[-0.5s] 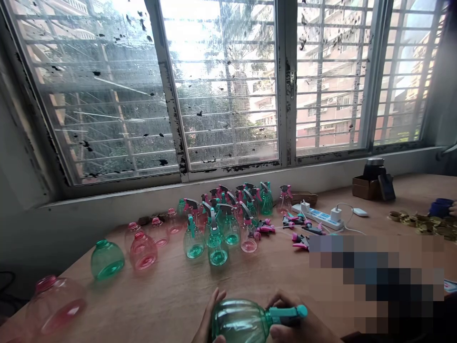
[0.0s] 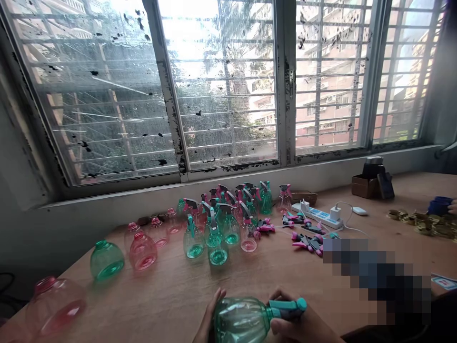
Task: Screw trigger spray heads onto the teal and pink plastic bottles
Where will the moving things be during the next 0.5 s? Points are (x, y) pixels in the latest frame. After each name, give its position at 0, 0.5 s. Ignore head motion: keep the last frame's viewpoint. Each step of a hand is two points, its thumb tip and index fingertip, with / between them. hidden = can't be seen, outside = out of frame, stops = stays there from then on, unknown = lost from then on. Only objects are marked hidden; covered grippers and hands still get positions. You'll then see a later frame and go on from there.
left hand: (219, 322)/(224, 291) outside/(221, 287)

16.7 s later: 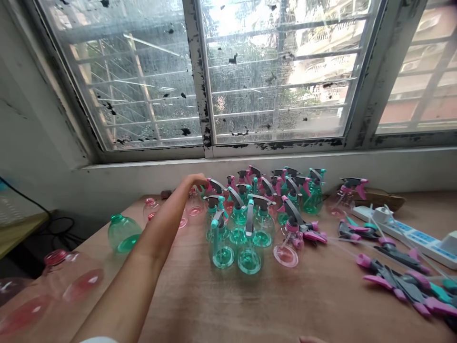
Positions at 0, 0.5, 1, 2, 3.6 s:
teal plastic bottle: hidden (188, 161) (112, 212) hidden outside
pink plastic bottle: hidden (196, 176) (111, 250) (132, 318) (132, 284)
left hand: (211, 188)/(209, 186) (190, 165)/(188, 163) (80, 204)/(88, 181) unknown

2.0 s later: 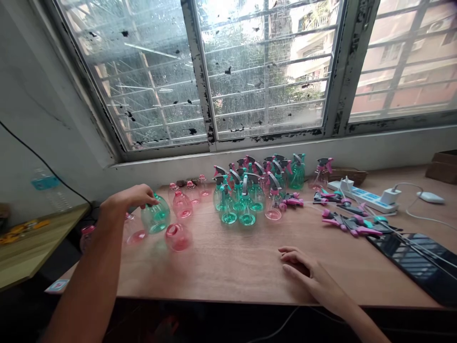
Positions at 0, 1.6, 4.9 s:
teal plastic bottle: hidden (199, 246) (218, 252)
pink plastic bottle: (179, 236) (177, 219) (181, 224)
right hand: (286, 265)/(283, 264) (195, 240)/(193, 230) (382, 246)/(408, 240)

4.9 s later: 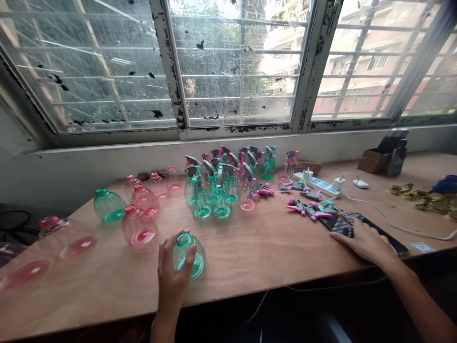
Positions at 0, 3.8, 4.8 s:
teal plastic bottle: (188, 255) (240, 257) (225, 253)
teal and grey trigger spray head: hidden (297, 251) (262, 257)
left hand: (192, 245)/(184, 232) (253, 281)/(233, 234) (206, 244)/(199, 229)
right hand: (332, 227)/(348, 219) (273, 249)/(273, 237) (259, 245)/(253, 247)

